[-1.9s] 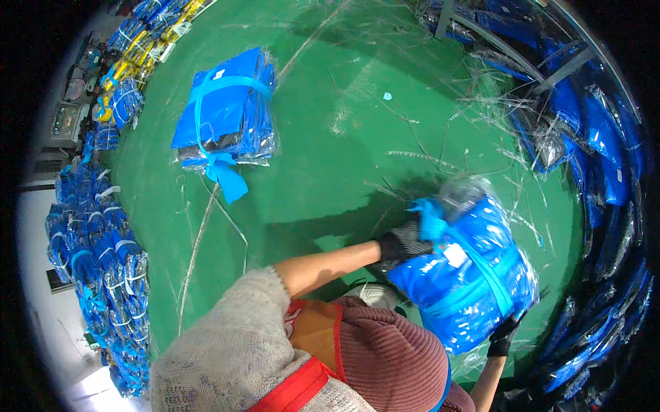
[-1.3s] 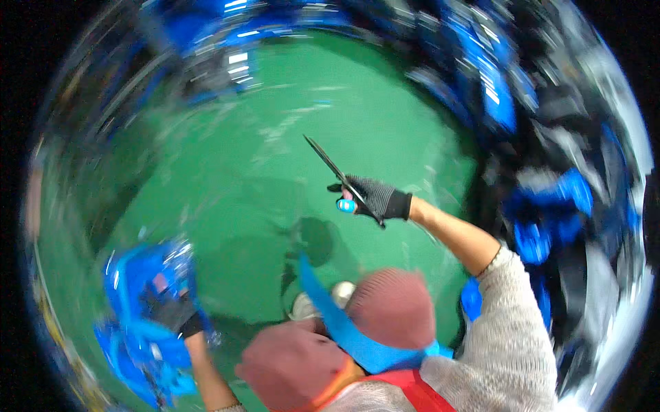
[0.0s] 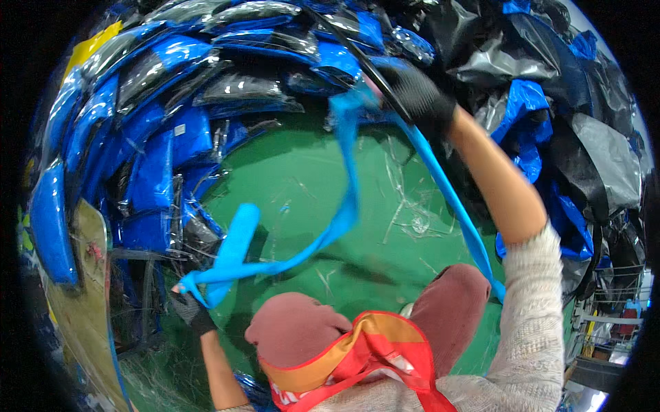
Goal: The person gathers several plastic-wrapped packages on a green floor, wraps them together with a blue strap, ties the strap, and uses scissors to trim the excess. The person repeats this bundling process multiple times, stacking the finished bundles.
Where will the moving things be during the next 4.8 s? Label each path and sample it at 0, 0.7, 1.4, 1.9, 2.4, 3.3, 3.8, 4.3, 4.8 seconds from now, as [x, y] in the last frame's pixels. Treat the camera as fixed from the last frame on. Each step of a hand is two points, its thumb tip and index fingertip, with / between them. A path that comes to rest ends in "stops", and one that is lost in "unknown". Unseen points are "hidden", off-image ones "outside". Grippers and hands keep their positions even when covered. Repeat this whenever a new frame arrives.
black-handled scissors: [361, 60] [392, 61] [375, 144] [364, 192] [303, 181] stops
long blue strap: [345, 211] [319, 134] [327, 239] [322, 248] [338, 225] [246, 280] [260, 283] [358, 220] [358, 220]
wrapped blue and black package: hidden hidden hidden hidden hidden [294, 214] [303, 257] stops
left hand: [181, 287]/[177, 286] [190, 345]/[183, 346] [249, 300]/[243, 285] [310, 273]/[296, 258] [290, 277]/[286, 272] [215, 318]/[192, 311] [201, 337]/[192, 333] [332, 258]/[314, 228] [327, 252]/[312, 229]
right hand: [366, 94]/[362, 77] [392, 84]/[393, 79] [415, 158]/[417, 155] [389, 197]/[386, 182] [411, 180]/[411, 169] [372, 213]/[364, 202] [352, 255]/[345, 245] [382, 103]/[392, 99] [396, 100]/[395, 100]

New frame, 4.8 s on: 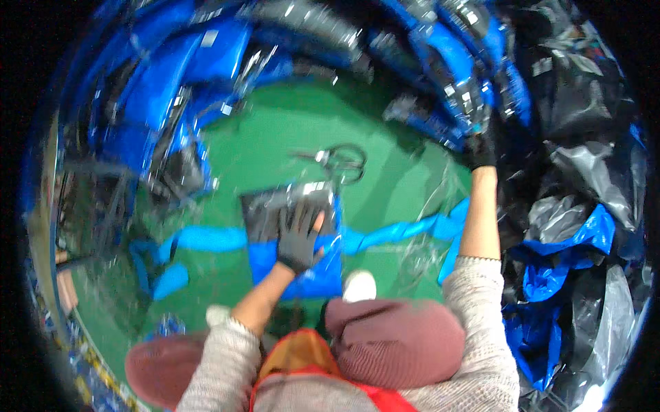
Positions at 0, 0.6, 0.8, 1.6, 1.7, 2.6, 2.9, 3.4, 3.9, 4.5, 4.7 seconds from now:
wrapped blue and black package: [454, 74] [296, 202] [272, 211] [282, 246] [282, 249] [319, 222] stops
wrapped blue and black package: hidden hidden hidden hidden hidden outside [365, 8] [279, 101] [322, 101] hidden hidden
wrapped blue and black package: hidden hidden hidden hidden hidden outside outside [334, 78] [304, 124] [303, 48] [294, 81]
left hand: [324, 246]/[321, 214] [263, 225]/[277, 218] [230, 227]/[236, 219] [261, 249]/[259, 247] [262, 257]/[258, 253] [399, 17]/[369, 12] [368, 24]/[359, 25] [264, 143]/[270, 138] [260, 149]/[256, 142] [224, 40]/[246, 57] [208, 59]/[227, 78]
right hand: [482, 126]/[481, 125] [344, 268]/[351, 242] [373, 235]/[381, 206] [312, 259]/[335, 230] [312, 261]/[334, 234] outside outside [391, 44]/[375, 44] [339, 133]/[388, 110] [367, 27]/[352, 36] [359, 38]/[345, 49]

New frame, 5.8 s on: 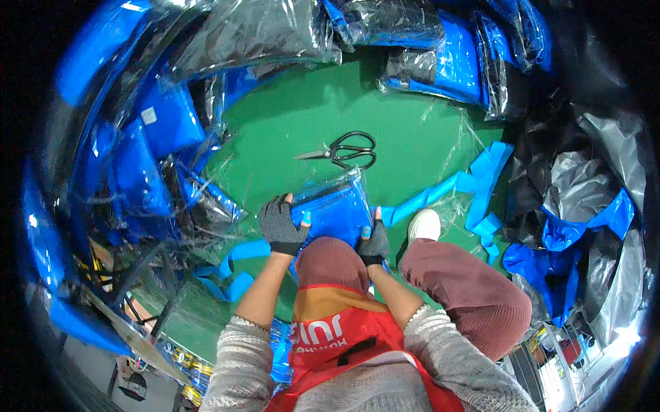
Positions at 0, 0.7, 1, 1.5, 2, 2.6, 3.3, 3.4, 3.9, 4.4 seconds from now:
wrapped blue and black package: [330, 218] [360, 212] [360, 212] [360, 212] [360, 212] hidden hidden hidden hidden hidden
wrapped blue and black package: [258, 31] [258, 31] [370, 25] [416, 153] [388, 137] [298, 181] [322, 266] [328, 261] [324, 228] [329, 222]
wrapped blue and black package: [433, 64] [433, 64] [452, 79] [404, 64] [436, 80] [316, 80] [318, 204] [331, 199] [321, 193] [307, 197]
left hand: [310, 215]/[289, 196] [377, 88]/[352, 62] [345, 47]/[355, 42] [310, 155]/[301, 133] [372, 89]/[352, 74] [219, 218]/[235, 195] [274, 272]/[234, 248] [309, 257]/[287, 215] [338, 240]/[311, 207] [328, 230]/[312, 203]
right hand: [365, 224]/[382, 207] [450, 115]/[433, 122] [452, 108]/[451, 108] [466, 202]/[476, 186] [432, 151]/[438, 155] [380, 184]/[393, 146] [354, 257]/[372, 227] [353, 260]/[372, 227] [354, 249]/[375, 223] [360, 238]/[380, 222]

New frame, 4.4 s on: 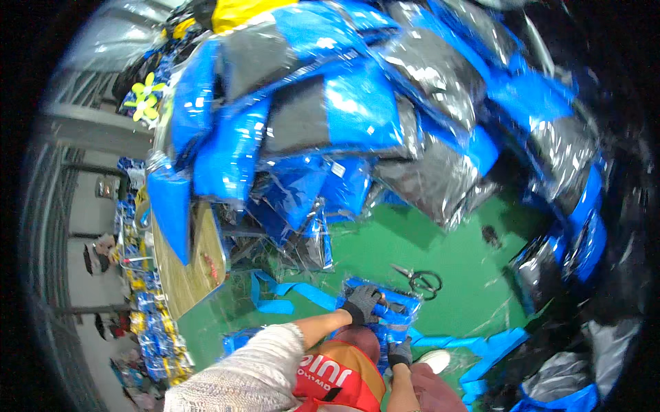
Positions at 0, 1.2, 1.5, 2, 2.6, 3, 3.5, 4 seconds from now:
wrapped blue and black package: [170, 211] [116, 225] [169, 235] [201, 253] [368, 293] [348, 343] [370, 335] [375, 325]
left hand: [378, 317]/[382, 295] [146, 271]/[156, 254] [174, 261]/[185, 258] [183, 287]/[202, 276] [299, 293]/[310, 276] [321, 347]/[312, 334] [381, 338]/[392, 301] [372, 330]/[379, 293]
right hand: [389, 337]/[408, 338] [107, 144]/[118, 122] [156, 215]/[177, 188] [201, 264]/[235, 222] [415, 326]/[439, 289] [373, 369]/[402, 347] [382, 361]/[408, 349] [375, 350]/[397, 345]

